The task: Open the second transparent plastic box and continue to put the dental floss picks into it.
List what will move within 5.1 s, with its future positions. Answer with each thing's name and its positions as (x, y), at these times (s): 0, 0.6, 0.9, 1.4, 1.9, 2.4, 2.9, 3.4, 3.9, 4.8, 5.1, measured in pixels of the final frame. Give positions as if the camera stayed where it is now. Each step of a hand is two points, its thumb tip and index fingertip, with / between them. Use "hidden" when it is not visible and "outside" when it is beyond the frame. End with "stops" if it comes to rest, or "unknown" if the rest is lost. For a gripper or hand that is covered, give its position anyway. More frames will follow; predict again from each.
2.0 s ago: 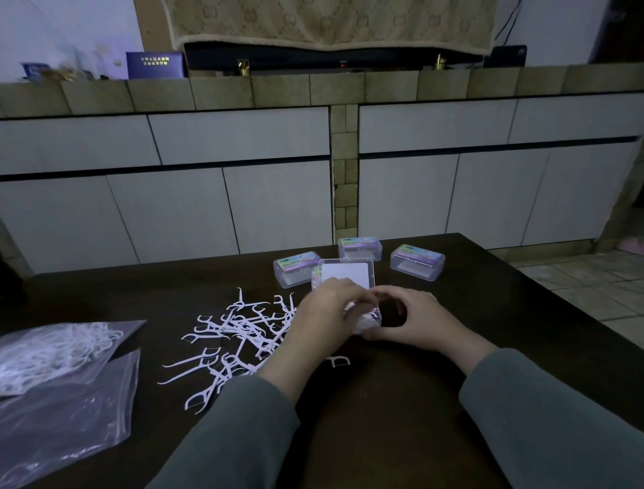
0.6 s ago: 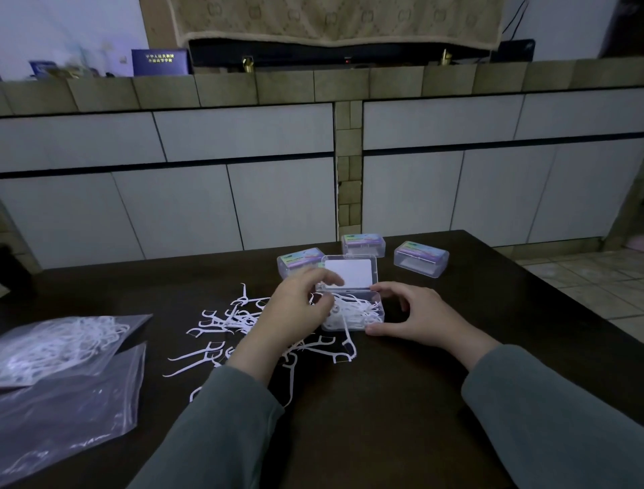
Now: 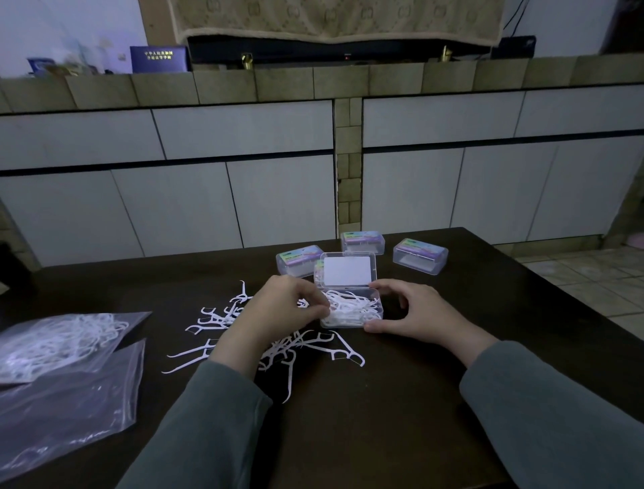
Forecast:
white dental floss pick: hidden hidden hidden hidden hidden (343, 348) (350, 342) (354, 300) hidden hidden hidden
bunch of white floss picks: hidden hidden hidden hidden hidden hidden hidden hidden hidden (287, 371) (293, 358)
left hand: (331, 307)/(333, 306) (341, 283)/(341, 274) (342, 291)/(343, 287) (377, 306)/(366, 293) (366, 296)/(365, 292) (347, 317)/(354, 313) (350, 342)/(353, 334) (360, 286)/(360, 280) (331, 289)/(331, 290) (214, 385)/(241, 349) (211, 376)/(251, 348)
right hand: (364, 324)/(367, 278) (364, 324)/(368, 279) (363, 323)/(367, 278) (364, 322)/(367, 277) (365, 322)/(367, 278) (364, 323)/(368, 278) (363, 322)/(369, 278) (363, 323)/(367, 279) (364, 324)/(368, 276) (259, 359)/(309, 341) (280, 358)/(299, 340)

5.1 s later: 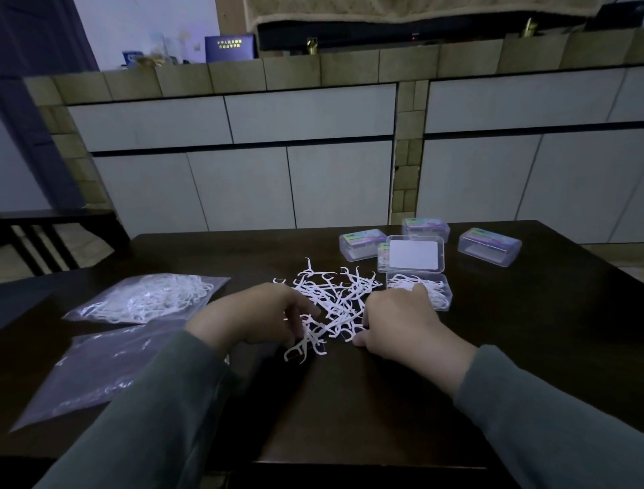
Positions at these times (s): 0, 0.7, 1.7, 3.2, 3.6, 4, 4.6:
transparent plastic floss box: (417, 275) (417, 275) (417, 275) (431, 278) (426, 276) (421, 278) (420, 279)
bunch of white floss picks: (307, 335) (320, 333) (371, 267) (437, 284) (431, 289) (417, 289) (417, 289)
bunch of white floss picks: (360, 330) (371, 331) (413, 281) hidden hidden hidden hidden
left hand: (288, 336)/(322, 317) (318, 341)/(315, 332) (372, 273)/(366, 265) (430, 273)/(441, 265) (422, 278)/(430, 275) (411, 277)/(411, 266) (403, 269)/(409, 266)
right hand: (349, 329)/(366, 315) (380, 324)/(376, 314) (414, 269)/(410, 268) (428, 304)/(426, 269) stops

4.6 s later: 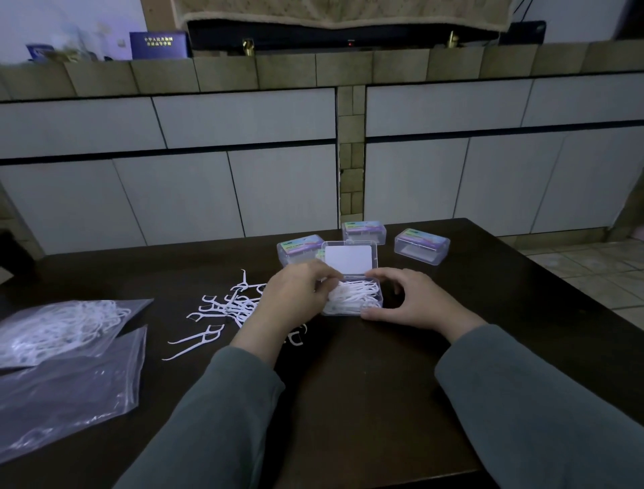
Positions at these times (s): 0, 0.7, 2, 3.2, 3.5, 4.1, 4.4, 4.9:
bunch of white floss picks: (195, 341) (212, 334) (221, 339) (332, 253) (351, 285) hidden hidden hidden
bunch of white floss picks: hidden (288, 301) (268, 302) (375, 220) (362, 235) (358, 281) (347, 290) (349, 288)
left hand: (335, 276)/(342, 272) (208, 349)/(205, 337) (216, 328)/(211, 334) (323, 251)/(327, 252) (332, 280)/(339, 267) (353, 313)/(324, 268) (350, 313)/(324, 270) (351, 310)/(321, 274)
right hand: (360, 313)/(363, 271) (294, 302)/(276, 290) (272, 290)/(266, 289) (374, 235)/(369, 232) (371, 245)/(366, 246) (366, 265)/(364, 258) (356, 277)/(351, 273) (392, 300)/(397, 298)

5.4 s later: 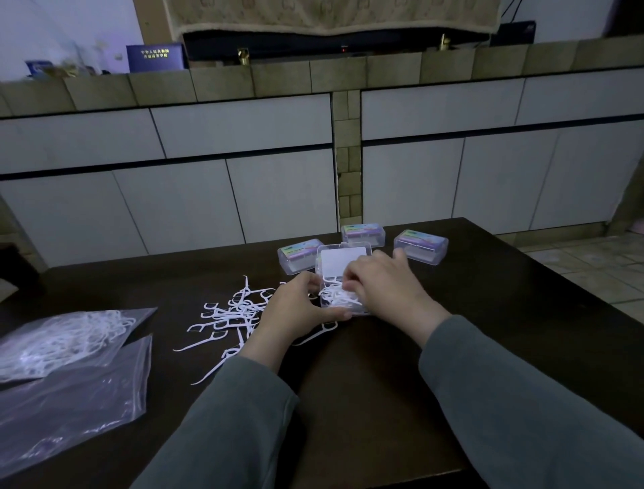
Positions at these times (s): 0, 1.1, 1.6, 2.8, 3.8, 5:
right hand: (340, 276)/(340, 271) (335, 282)/(329, 268) (335, 286)/(327, 277) (350, 288)/(350, 264) (341, 289)/(363, 230) (368, 250)/(364, 231)

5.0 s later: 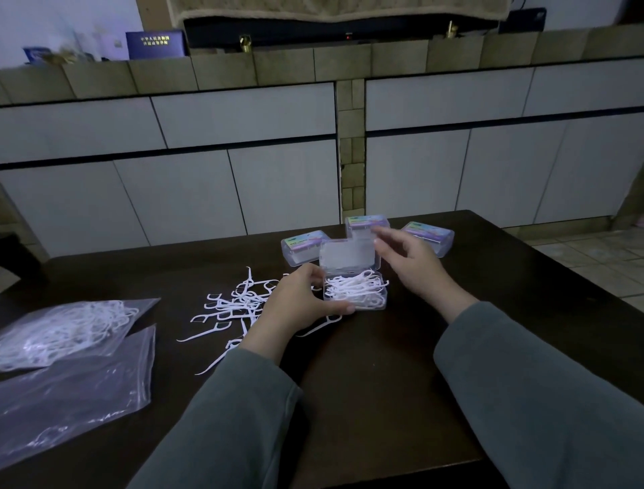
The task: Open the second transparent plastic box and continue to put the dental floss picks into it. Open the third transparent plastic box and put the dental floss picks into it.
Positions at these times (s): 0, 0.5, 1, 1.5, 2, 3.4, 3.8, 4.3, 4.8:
transparent plastic floss box: (353, 280) (360, 290) (361, 289) (364, 286) (364, 285) (362, 285) (369, 284) (412, 268) (412, 268)
left hand: (356, 307)/(326, 273) (356, 307)/(326, 270) (357, 306)/(328, 270) (366, 300)/(336, 263) (362, 303)/(339, 263) (362, 299)/(337, 259) (359, 297)/(331, 254) (409, 242)/(412, 223) (421, 250)/(423, 240)
right hand: (374, 242)/(370, 223) (396, 280)/(371, 270) (384, 303)/(366, 279) (368, 296)/(355, 278) (368, 302)/(355, 282) (363, 296)/(353, 283) (363, 296)/(354, 272) (432, 248)/(456, 219) (430, 261)/(441, 236)

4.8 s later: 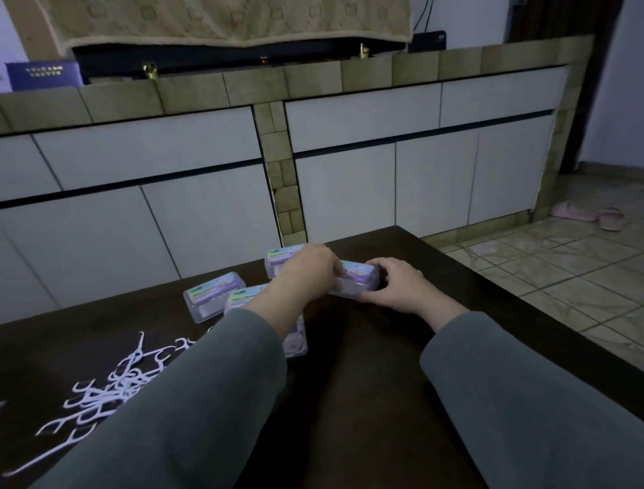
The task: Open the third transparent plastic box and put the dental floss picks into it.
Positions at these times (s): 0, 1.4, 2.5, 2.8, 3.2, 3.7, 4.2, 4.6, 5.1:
transparent plastic floss box: (354, 279) (272, 367) (302, 356) (295, 359) (290, 343) (287, 346) (310, 336) stops
pile of white floss picks: (119, 387) (119, 387) (119, 387) (119, 387) (119, 387) (119, 387) (119, 387) (119, 387) (113, 399)
left hand: (343, 282)/(346, 268) (259, 389)/(252, 370) (294, 367)/(288, 334) (287, 333)/(276, 354) (262, 314)/(252, 336) (250, 322)/(237, 337) (67, 383)/(82, 384) (35, 443)/(44, 433) (80, 428)/(112, 359)
right hand: (353, 293)/(364, 261) (280, 396)/(282, 327) (306, 390)/(293, 338) (308, 388)/(300, 341) (299, 389)/(300, 334) (292, 370)/(311, 310) (157, 380)/(164, 341) (180, 371)/(208, 356) (129, 347)/(129, 334)

